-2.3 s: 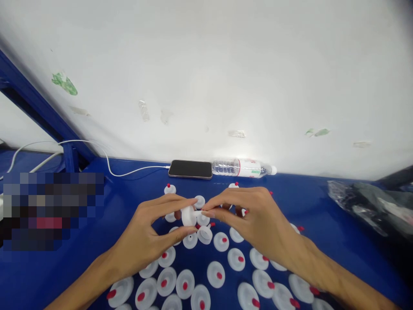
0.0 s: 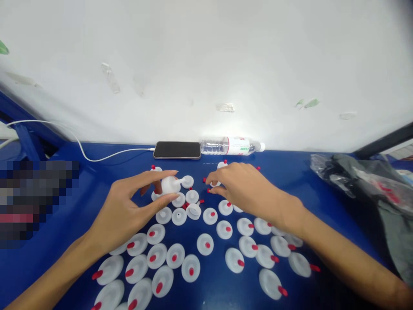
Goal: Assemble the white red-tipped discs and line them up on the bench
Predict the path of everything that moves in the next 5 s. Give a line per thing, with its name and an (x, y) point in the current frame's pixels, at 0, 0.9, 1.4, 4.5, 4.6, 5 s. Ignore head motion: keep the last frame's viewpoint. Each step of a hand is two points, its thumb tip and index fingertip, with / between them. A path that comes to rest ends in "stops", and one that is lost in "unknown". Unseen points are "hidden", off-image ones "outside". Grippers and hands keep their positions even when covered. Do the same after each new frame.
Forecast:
white plastic disc with nozzle: (170, 185) (173, 188) (177, 196) (206, 187) stops
small red tip: (205, 180) (194, 187) (188, 191) (208, 182) stops
left hand: (175, 194)/(175, 173) (178, 194)/(180, 175) (180, 201)/(184, 181) (134, 166)/(136, 162) (135, 167)/(137, 162) (161, 192)/(167, 194)
right hand: (213, 188)/(213, 189) (196, 189)/(189, 179) (190, 194)/(183, 190) unknown

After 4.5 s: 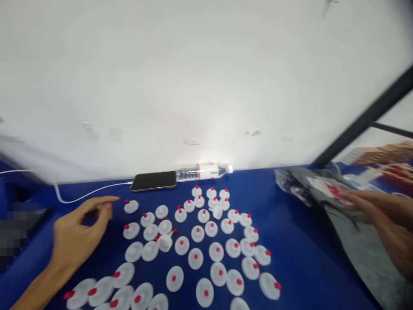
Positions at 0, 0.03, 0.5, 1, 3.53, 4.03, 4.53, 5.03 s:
white plastic disc with nozzle: (150, 251) (150, 251) (150, 251) (150, 251) (272, 226) stops
white plastic disc with nozzle: (134, 251) (134, 251) (134, 251) (134, 251) (129, 246) (116, 238) (123, 234) (151, 241)
small red tip: hidden hidden (172, 232) (172, 232) (172, 232) (173, 232) (178, 232) (169, 244)
left hand: (108, 205)/(111, 200) (108, 206)/(112, 200) (127, 229)/(134, 229) (139, 248)/(147, 253) (125, 232)/(119, 246) (111, 210)/(120, 240) (122, 220)/(131, 237) (149, 253)/(158, 229)

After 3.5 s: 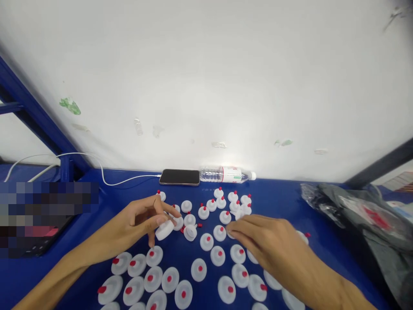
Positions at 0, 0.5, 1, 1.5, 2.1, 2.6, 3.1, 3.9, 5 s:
white plastic disc with nozzle: (165, 229) (153, 221) (159, 218) (179, 229) (180, 236) (177, 249) stops
white plastic disc with nozzle: (190, 232) (190, 232) (190, 232) (190, 232) (190, 232) (190, 232) (193, 233) (164, 208) (172, 217)
small red tip: (200, 226) (198, 226) (204, 226) (197, 235) (186, 242) (177, 247) stops
left hand: (168, 215)/(160, 226) (155, 194)/(158, 222) (165, 204)/(168, 221) (182, 238)/(188, 219) (184, 249)/(190, 229) (178, 252)/(190, 237) (177, 240)/(176, 244) (164, 211)/(172, 200) (173, 226)/(178, 206)
right hand: (239, 229)/(230, 235) (218, 232)/(208, 233) (208, 224)/(212, 230) (201, 230)/(200, 239) (187, 235)/(189, 237) (192, 226)/(192, 232) (200, 240)/(194, 244) (207, 198)/(198, 203) (177, 216)/(170, 215)

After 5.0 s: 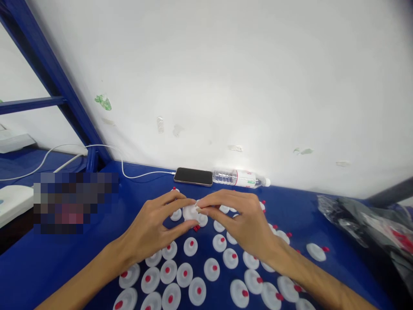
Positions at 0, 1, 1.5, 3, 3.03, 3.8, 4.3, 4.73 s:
white plastic disc with nozzle: (191, 213) (204, 241) stops
white plastic disc with nozzle: hidden (190, 222) (181, 210) (204, 224) (204, 223) (266, 192) (290, 219) hidden
small red tip: hidden hidden hidden (216, 216) (215, 217) (277, 188) hidden hidden
small red tip: hidden hidden hidden hidden hidden (201, 226) (196, 218) (195, 218)
left hand: (193, 221)/(197, 203) (189, 221)/(192, 220) (183, 195)/(185, 201) (201, 231)/(200, 213) (201, 232)/(199, 212) (197, 226)/(197, 221) (194, 220)/(196, 221) (192, 218)/(197, 216)
right hand: (201, 210)/(196, 209) (206, 240)/(202, 235) (218, 212)/(203, 214) (213, 219)/(214, 222) (213, 220)/(213, 222) (276, 190)/(274, 190) (295, 216)/(295, 215) (259, 222)/(256, 215)

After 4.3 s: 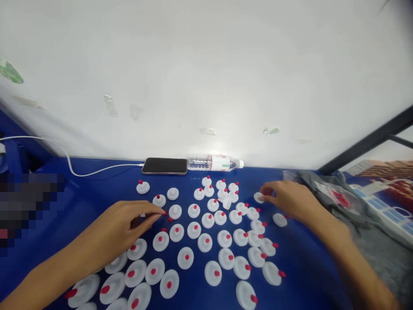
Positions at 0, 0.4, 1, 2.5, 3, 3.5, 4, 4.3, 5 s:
white plastic disc with nozzle: (226, 202) (227, 203) (227, 204) (233, 228) (236, 220) (191, 251) (188, 245) (148, 218) (143, 227)
small red tip: (165, 213) (164, 213) (164, 215) (162, 207) (163, 209) (169, 223) (177, 240) (139, 216) (142, 223)
left hand: (161, 215)/(166, 215) (159, 214)/(167, 210) (160, 216)/(166, 215) (163, 211)/(169, 207) (164, 214)/(168, 210) (176, 244)/(193, 240) (172, 238)/(184, 239) (144, 219)/(151, 221) (137, 216)/(148, 215)
right hand: (263, 193)/(264, 192) (230, 205)/(228, 198) (230, 203)/(229, 198) (236, 223)/(230, 220) (238, 226)/(228, 211) (198, 259)/(184, 236) (192, 256)/(185, 230) (189, 224)/(180, 220) (179, 219)/(170, 222)

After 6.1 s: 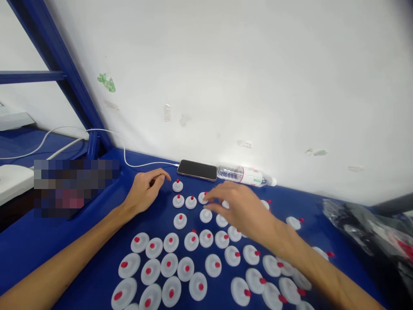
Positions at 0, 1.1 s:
right hand: (205, 207)/(202, 203) (212, 208)/(205, 216)

